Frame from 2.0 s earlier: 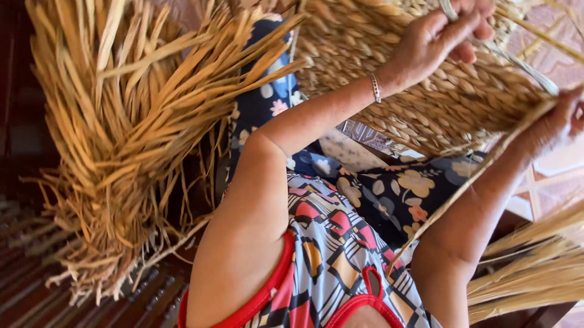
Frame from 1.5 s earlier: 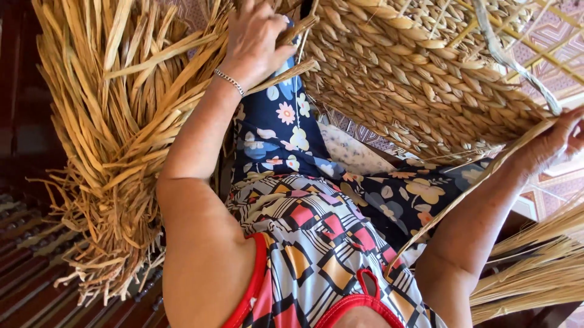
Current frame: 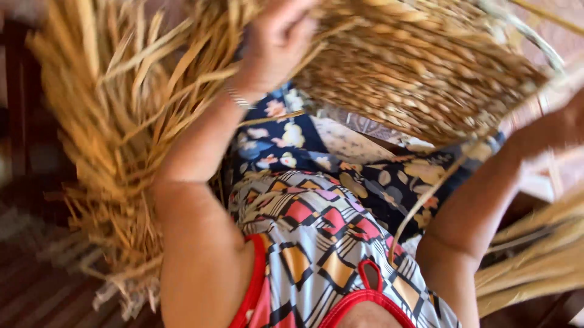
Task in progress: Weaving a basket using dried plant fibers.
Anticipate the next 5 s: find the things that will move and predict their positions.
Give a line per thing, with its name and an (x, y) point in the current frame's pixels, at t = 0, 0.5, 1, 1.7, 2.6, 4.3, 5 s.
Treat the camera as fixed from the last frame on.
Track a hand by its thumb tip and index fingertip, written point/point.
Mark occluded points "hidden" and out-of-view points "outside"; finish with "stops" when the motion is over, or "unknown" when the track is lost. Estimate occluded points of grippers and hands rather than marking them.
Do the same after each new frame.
woven basket with yellow frame: (420, 64) (421, 56) (421, 56) (421, 56) (421, 56) (413, 19) (407, 17)
bundle of wide dried fibers: (119, 118) (119, 118) (158, 140) (137, 139) (261, 92) stops
dried fiber strand: hidden (343, 53) (338, 63) (241, 104) (357, 80) outside outside
left hand: (311, 11)/outside (267, 66)/(267, 58) (135, 115)/(104, 110) (97, 151)/(76, 125) (244, 39)/(247, 10) (539, 63)/outside outside
right hand: (529, 81)/(540, 70) (412, 30)/(393, 38) (398, 37)/(381, 47) (285, 93)/(279, 88) (439, 82)/(445, 78) outside outside

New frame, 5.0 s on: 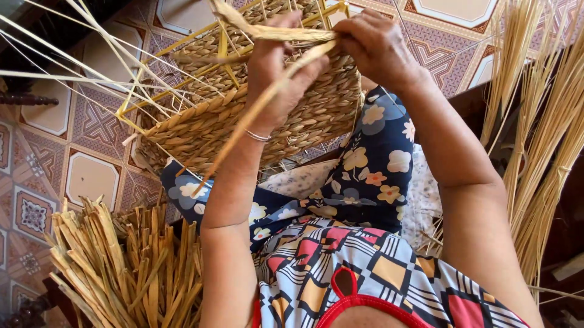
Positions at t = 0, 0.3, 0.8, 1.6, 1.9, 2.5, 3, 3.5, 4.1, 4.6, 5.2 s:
woven basket with yellow frame: (242, 96) (245, 95) (241, 93) (247, 88) (247, 94) (252, 91) stops
dried fiber strand: (274, 34) (272, 65) (278, 79) (262, 31) (309, 61) (287, 71) (210, 20) (312, 20) (289, 63) (257, 89) (236, 72)
left hand: (318, 49)/(302, 19) (319, 74)/(323, 69) (327, 25)/(316, 21) (298, 64)/(323, 74) (325, 73)/(307, 39) (315, 96)/(309, 94) (321, 65)/(323, 49) (315, 35)/(309, 39) (268, 64)/(270, 59) (322, 109)/(319, 79) (310, 41)/(307, 41)
right hand: (337, 39)/(337, 29) (348, 29)/(348, 23) (344, 37)/(346, 27) (341, 29)/(347, 28) (352, 44)/(345, 47) (340, 34)/(331, 29) (335, 39)/(337, 36) (337, 34)/(338, 29) (321, 55)/(324, 49) (317, 36)/(321, 37) (328, 46)/(332, 45)

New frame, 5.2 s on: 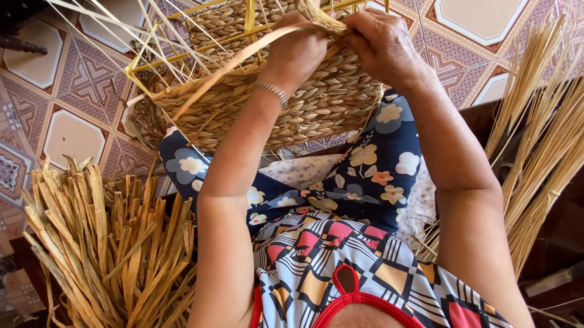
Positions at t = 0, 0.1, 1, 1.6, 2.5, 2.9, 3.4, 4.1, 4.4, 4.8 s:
dried fiber strand: (246, 53) (334, 13) (307, 55) (297, 58) (231, 70) (298, 53) (288, 75) (295, 67) (250, 42) (252, 70)
left hand: (327, 27)/(323, 27) (348, 12)/(340, 18) (289, 72)/(293, 61) (300, 76)/(300, 68) (297, 48)/(306, 50) (290, 62)/(282, 36) (266, 98)/(265, 83) (284, 72)/(282, 63) (306, 68)/(305, 56) (294, 50)/(292, 50)
right hand: (346, 34)/(351, 33) (348, 37)/(352, 34) (335, 27)/(340, 30) (336, 33)/(326, 26) (336, 36)/(333, 31) (326, 44)/(324, 45) (323, 26)/(325, 28) (314, 62)/(306, 46) (321, 37)/(322, 34) (323, 42)/(319, 37)

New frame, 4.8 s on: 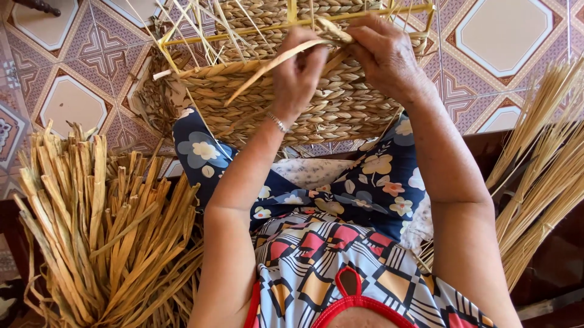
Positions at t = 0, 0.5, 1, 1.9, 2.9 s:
dried fiber strand: (278, 60) (306, 51) (307, 53) (319, 48) (310, 60)
left hand: (324, 47)/(321, 47) (283, 54)/(288, 36) (291, 67)/(283, 51) (309, 53)/(309, 35) (298, 69)/(302, 48)
right hand: (354, 44)/(351, 38) (335, 56)/(334, 45) (335, 26)/(342, 19) (332, 45)/(336, 41) (323, 49)/(324, 52)

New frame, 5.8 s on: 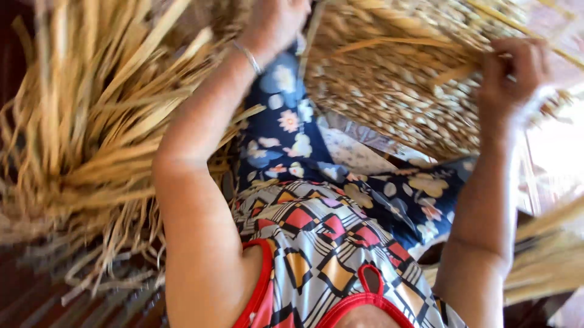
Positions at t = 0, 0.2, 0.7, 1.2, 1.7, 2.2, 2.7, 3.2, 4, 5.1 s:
woven basket with yellow frame: (415, 73) (433, 73) (431, 55) (431, 58) (444, 53) (432, 56) (435, 59) (435, 57) (445, 59) (407, 68)
dried fiber strand: (214, 59) (299, 39) (332, 31) (350, 57) (342, 55) (459, 27) (451, 32) (448, 36) (437, 53) (364, 82)
left hand: outside/(322, 5) (434, 40)/(437, 23) (457, 41)/(463, 31) (428, 77)/(428, 60) (456, 55)/(475, 42) (437, 22)/(442, 23) (446, 30)/(461, 24) (434, 21)/(447, 14) (423, 40)/(413, 27) unknown
right hand: (494, 62)/(491, 57) (498, 60)/(493, 58) (479, 54)/(488, 57) (488, 36)/(483, 26) (484, 36)/(495, 22) (487, 26)/(491, 23) (469, 37)/(477, 26) (473, 44)/(473, 32) (473, 36)/(482, 24) (459, 38)/(467, 38)

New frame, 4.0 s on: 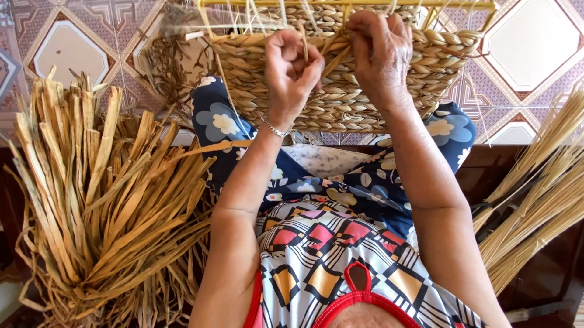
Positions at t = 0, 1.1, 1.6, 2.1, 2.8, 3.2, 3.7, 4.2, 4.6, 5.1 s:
woven basket with yellow frame: (342, 59) (327, 72) (325, 71) (354, 69) (352, 61) (357, 60) (354, 63) (349, 59) (356, 60) (360, 57)
dried fiber strand: (333, 56) (297, 97) (290, 96) hidden hidden hidden hidden hidden hidden hidden
dried fiber strand: hidden hidden (161, 119) (230, 101) (246, 83) (295, 62) (255, 13) (268, 34) (223, 44) (278, 43)
right hand: (357, 30)/(355, 20) (356, 31)/(361, 29) (360, 32)/(355, 26) (376, 33)/(365, 27) (360, 25)/(349, 23) (356, 26)/(347, 25) (349, 38)/(350, 36) (350, 38)/(353, 33) (341, 33)/(340, 32) (339, 18)/(359, 21)

